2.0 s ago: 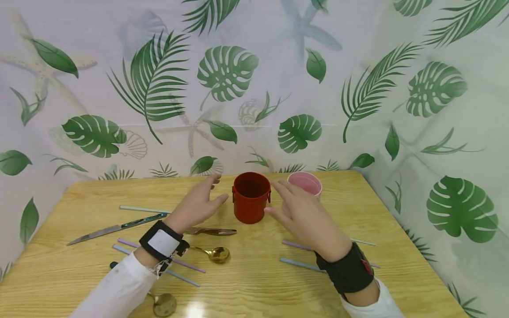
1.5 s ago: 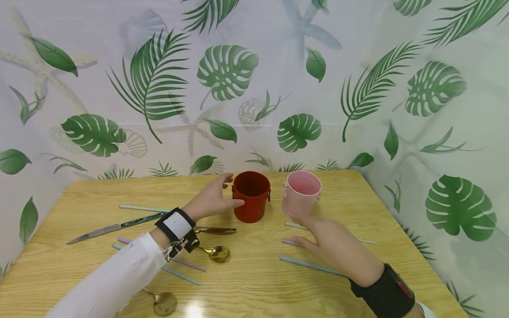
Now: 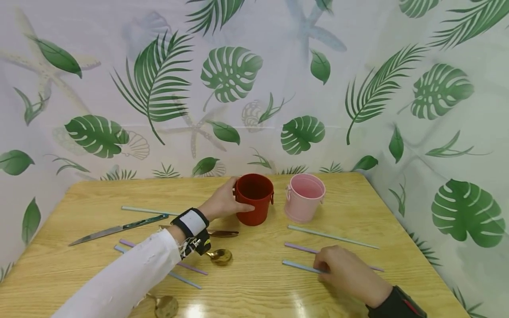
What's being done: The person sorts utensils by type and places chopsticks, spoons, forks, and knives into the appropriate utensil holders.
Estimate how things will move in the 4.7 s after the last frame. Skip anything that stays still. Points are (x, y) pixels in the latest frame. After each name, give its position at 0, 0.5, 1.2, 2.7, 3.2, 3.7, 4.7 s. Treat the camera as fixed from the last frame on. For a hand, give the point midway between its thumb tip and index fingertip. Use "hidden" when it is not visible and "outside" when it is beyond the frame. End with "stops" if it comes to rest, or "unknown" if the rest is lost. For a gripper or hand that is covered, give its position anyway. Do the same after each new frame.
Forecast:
light blue straw: (318, 271) (316, 271) (300, 237) (278, 151) (265, 164) (259, 171) (253, 178)
right hand: (319, 266) (319, 264) (308, 235) (285, 151) (273, 165) (267, 174) (263, 182)

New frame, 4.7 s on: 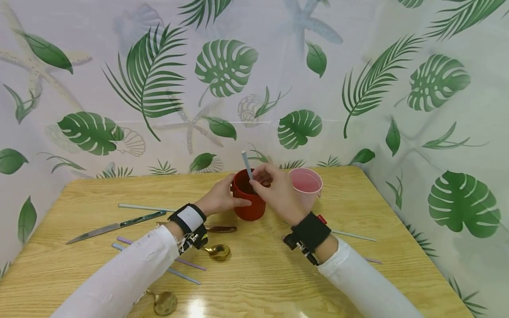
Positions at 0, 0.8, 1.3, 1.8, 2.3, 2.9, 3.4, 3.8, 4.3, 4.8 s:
light blue straw: (250, 173) (233, 181) stops
purple straw: (372, 261) (372, 261) (372, 261) (372, 261) (310, 245) (312, 245) (312, 244) (309, 227) (301, 182) (278, 158)
right hand: (260, 177) (258, 180) (290, 191) (310, 223) (313, 237) (314, 239) (314, 237) (312, 221) (301, 177) (285, 155)

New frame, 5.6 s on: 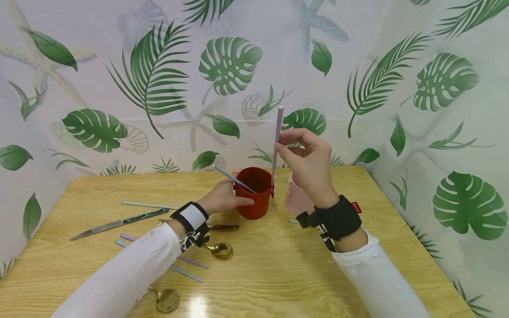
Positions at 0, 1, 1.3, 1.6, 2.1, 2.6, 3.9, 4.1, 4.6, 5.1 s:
purple straw: (276, 148) (260, 163) (254, 169) (244, 178) (235, 180) stops
pale green straw: (294, 221) (294, 221) (294, 221) (294, 221) (294, 221) (294, 221) (294, 221) (294, 221) (317, 225) (318, 225)
right hand: (284, 143) (268, 164) (262, 171) (254, 180) (250, 184) (261, 182) (324, 217) (323, 217) (319, 219) (319, 222)

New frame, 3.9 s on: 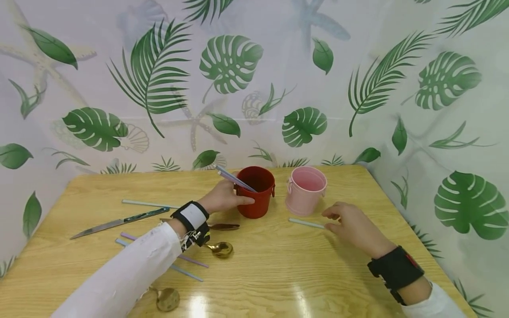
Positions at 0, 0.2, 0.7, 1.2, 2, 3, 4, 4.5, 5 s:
pale green straw: (321, 226) (321, 226) (319, 226) (320, 226) (320, 231) (306, 237) (292, 204) (277, 174) (271, 159)
right hand: (325, 216) (324, 217) (320, 219) (320, 221) (321, 225) (310, 230) (294, 201) (285, 177) (279, 159)

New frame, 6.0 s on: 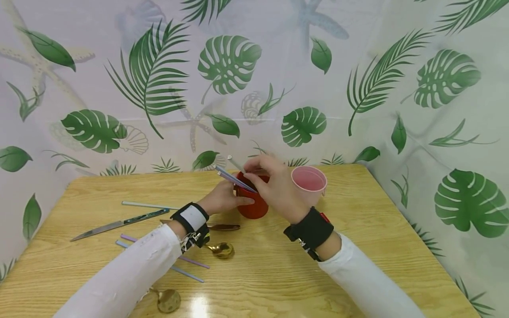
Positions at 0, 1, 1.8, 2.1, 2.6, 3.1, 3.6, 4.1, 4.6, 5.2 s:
pale green straw: (243, 170) (236, 179) stops
right hand: (253, 172) (251, 183) (250, 185) (250, 185) (252, 184) (243, 196) (268, 176) (287, 166) (320, 169) (314, 183)

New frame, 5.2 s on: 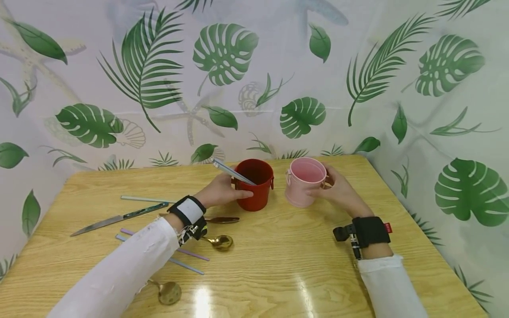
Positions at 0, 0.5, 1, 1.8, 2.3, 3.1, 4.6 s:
knife with dark green handle: (122, 217) (122, 217) (122, 217) (122, 217) (141, 212) (137, 213) (133, 185)
left hand: (259, 180) (239, 176) (201, 170) (144, 183) (156, 208) (153, 212) (150, 186)

